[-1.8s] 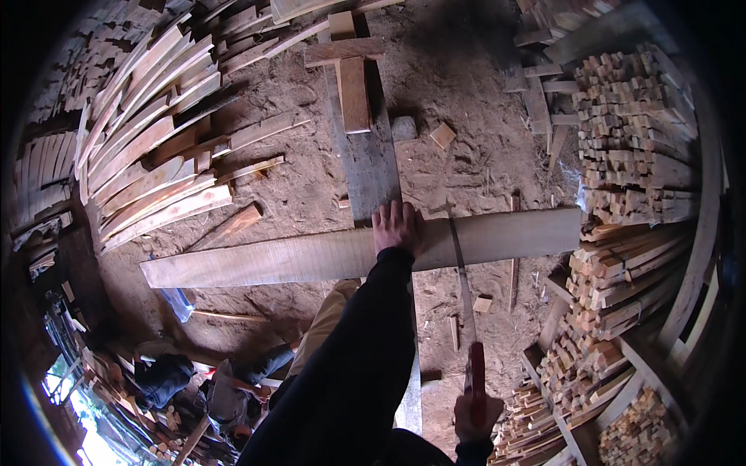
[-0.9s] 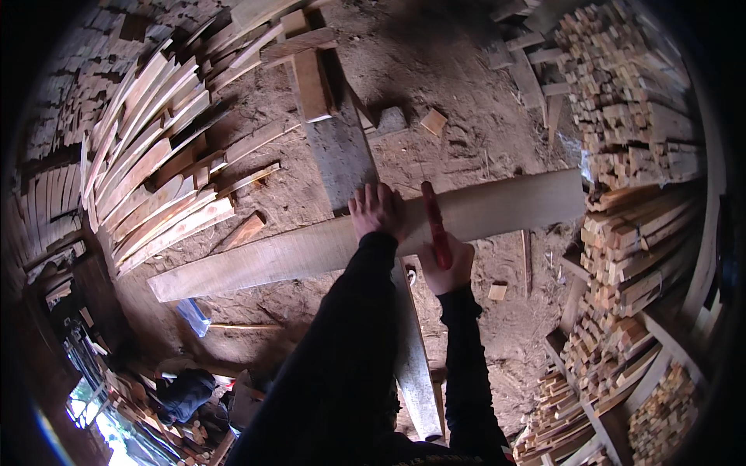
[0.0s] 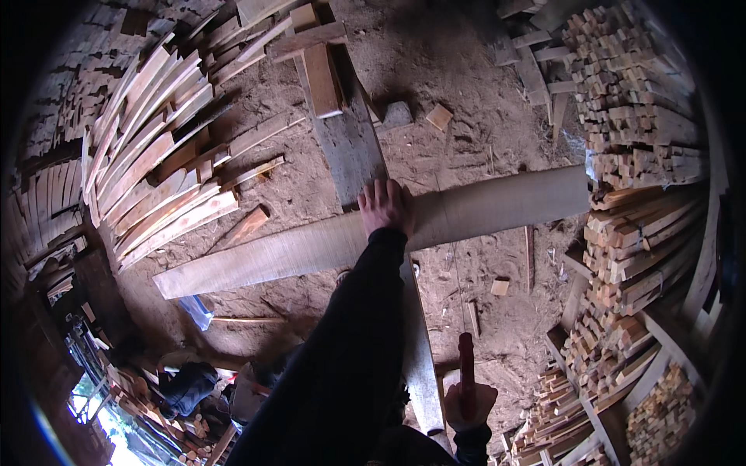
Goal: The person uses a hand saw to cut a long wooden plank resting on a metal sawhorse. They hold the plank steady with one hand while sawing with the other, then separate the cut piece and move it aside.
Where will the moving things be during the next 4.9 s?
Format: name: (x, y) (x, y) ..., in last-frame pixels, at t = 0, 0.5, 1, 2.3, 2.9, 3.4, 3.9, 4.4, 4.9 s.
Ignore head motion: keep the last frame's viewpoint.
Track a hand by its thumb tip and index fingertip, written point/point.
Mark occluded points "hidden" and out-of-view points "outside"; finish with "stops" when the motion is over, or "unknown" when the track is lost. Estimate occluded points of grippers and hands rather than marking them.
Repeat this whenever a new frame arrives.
hand saw with red handle: (464, 329) (460, 318) (457, 293) (459, 324) (462, 319) (458, 317) (455, 273) (450, 230) (444, 194)
right hand: (448, 379)/(458, 398) (443, 380)/(452, 390) (448, 353)/(457, 370) (443, 381)/(450, 390) (446, 387)/(451, 386) (439, 383)/(451, 356) (445, 341)/(455, 350) (444, 298)/(455, 307) (437, 253)/(448, 262)

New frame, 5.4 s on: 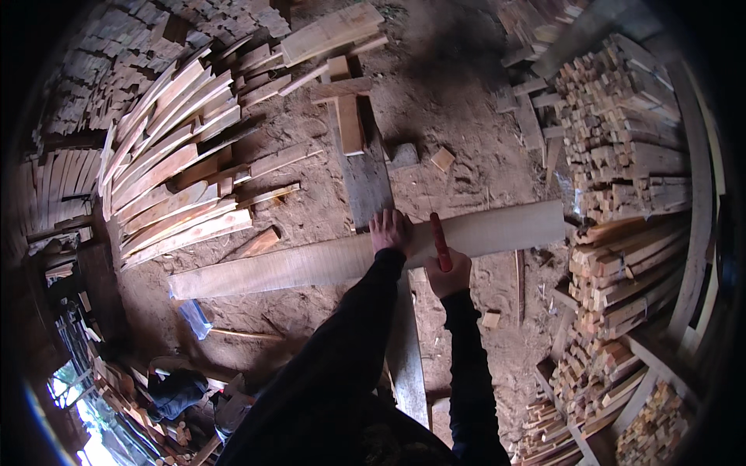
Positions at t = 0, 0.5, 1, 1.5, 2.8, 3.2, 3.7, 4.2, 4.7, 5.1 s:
hand saw with red handle: (435, 219) (438, 229) (440, 253) (449, 294) (428, 200) (421, 178) (478, 140) (459, 156) (482, 194) (507, 213)
long pale wooden plank: (373, 253) (376, 254) (370, 255) (372, 256) (370, 255) (362, 256) (358, 261) (364, 255) (357, 259) (370, 257)
left hand: (404, 218)/(396, 217) (407, 219)/(398, 218) (402, 219)/(394, 220) (403, 220)/(395, 219) (403, 216)/(397, 218) (398, 217)/(390, 221) (408, 221)/(400, 225) (371, 235)/(363, 234) (338, 231)/(330, 236) (387, 242)/(383, 238)
right hand: (431, 262)/(440, 271) (434, 272)/(442, 280) (437, 306)/(444, 315) (437, 353)/(442, 353) (412, 189)/(420, 207) (407, 131)/(408, 139) (473, 164)/(482, 157) (458, 202)/(462, 195) (474, 234)/(481, 230) (497, 251)/(503, 249)

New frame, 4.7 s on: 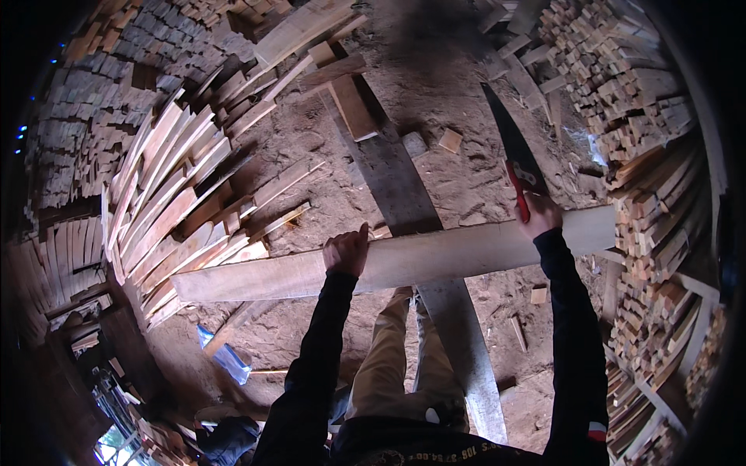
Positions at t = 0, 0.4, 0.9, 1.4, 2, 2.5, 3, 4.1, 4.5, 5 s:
hand saw with red handle: (518, 157) (547, 173) (547, 179) (549, 185) (568, 246) (537, 266) (540, 285) (542, 269) (540, 272) (546, 264)
long pale wooden plank: (399, 260) (413, 254) (437, 254) (430, 254) (447, 257) (443, 257) (442, 255) (424, 255) stops
left hand: (369, 233)/(360, 241) (431, 231)/(426, 227) (487, 235)/(482, 231) (488, 235)/(483, 234) (486, 240)/(476, 238) (486, 240)/(477, 237) (489, 245)/(476, 237) (450, 221)/(442, 210) (453, 221)/(450, 204) (452, 221)/(444, 222)
right hand: (520, 203)/(527, 197) (547, 217)/(552, 214) (542, 220)/(548, 212) (542, 224)/(548, 219) (581, 297)/(571, 307) (530, 317)/(528, 324) (527, 348)/(531, 358) (534, 332)/(538, 342) (532, 338)/(537, 348) (542, 320)/(549, 327)

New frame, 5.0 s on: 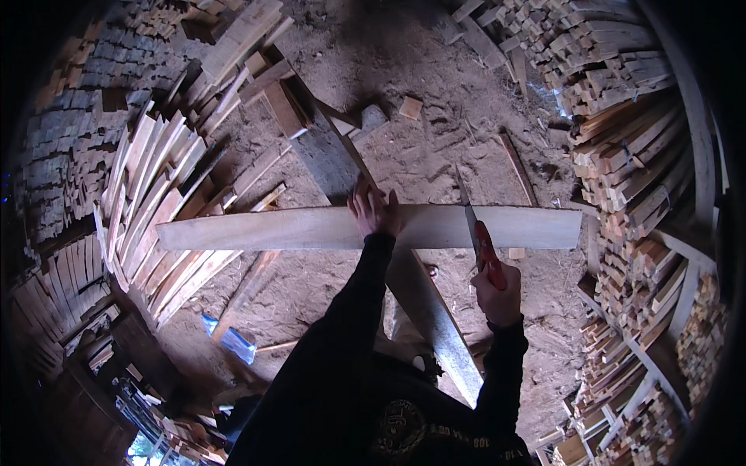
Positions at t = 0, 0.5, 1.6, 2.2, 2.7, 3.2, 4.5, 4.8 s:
hand saw with red handle: (477, 227) (448, 222) (421, 192) (424, 185) (451, 239) (435, 208) (398, 200) (380, 206)
long pale wooden plank: (369, 227) (354, 222) (358, 214) (357, 215) (359, 216) (360, 215) (364, 202) (366, 201)
left hand: (392, 193)/(384, 195) (362, 188)/(352, 189) (387, 174)/(379, 172) (379, 176)/(378, 180) (377, 177)/(376, 181) (376, 176)/(377, 182) (367, 185)/(345, 184) (357, 184)/(342, 186)
right hand: (477, 280)/(484, 286) (454, 270)/(463, 279) (428, 238)/(434, 253) (435, 235)/(444, 249) (455, 296)/(462, 309) (444, 271)/(451, 283) (409, 260)/(417, 263) (394, 273)/(400, 272)

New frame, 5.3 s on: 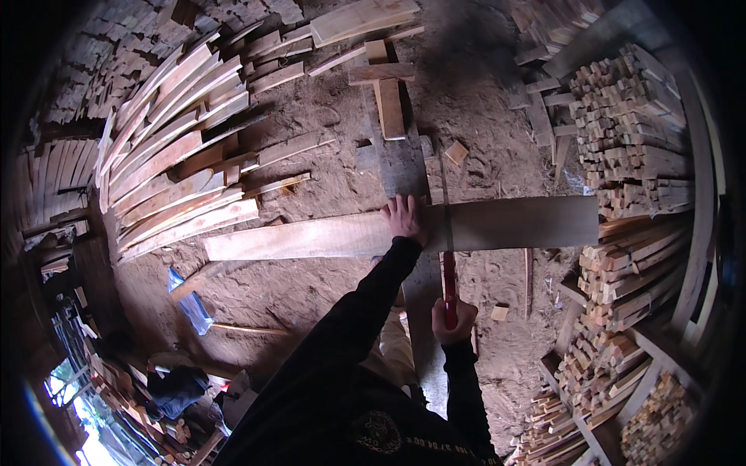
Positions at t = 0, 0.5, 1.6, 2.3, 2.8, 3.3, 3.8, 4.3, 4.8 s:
hand saw with red handle: (448, 242) (458, 240) (461, 246) (491, 218) (499, 219) (480, 232) (482, 239) (490, 256) (484, 252)
long pale wooden plank: (402, 230) (385, 232) (385, 230) (385, 215) (396, 213) (407, 219) stops
left hand: (422, 204)/(411, 200) (431, 205)/(420, 200) (440, 210)/(435, 198) (410, 191)/(404, 177) (437, 189)/(436, 178) (450, 205)/(444, 189) (450, 200)/(448, 191) (447, 197)/(442, 186) (450, 193)/(447, 183)
right hand: (439, 300)/(443, 310) (455, 291)/(458, 301) (458, 293)/(459, 301) (474, 256)/(469, 254) (494, 258)/(491, 261) (470, 276)/(476, 289) (475, 283)/(477, 287) (484, 304)/(490, 319) (479, 302)/(482, 314)

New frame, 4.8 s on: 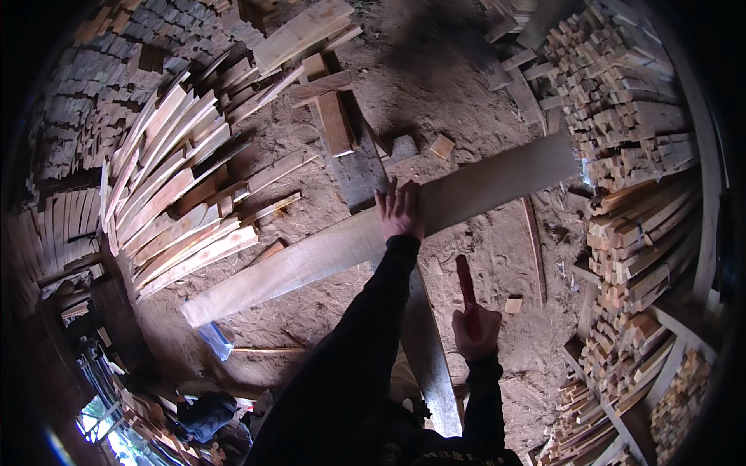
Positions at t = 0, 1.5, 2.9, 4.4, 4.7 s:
hand saw with red handle: (459, 256) (465, 258) (468, 287) (437, 163) (432, 146)
left hand: (421, 196)/(417, 185) (422, 205)/(418, 192) (424, 209)/(420, 201) (419, 197)/(415, 189) (422, 197)/(419, 192)
right hand: (458, 311)/(465, 324) (463, 311)/(471, 324) (456, 333)/(463, 343) (412, 151)/(426, 168) (418, 102)/(414, 108)

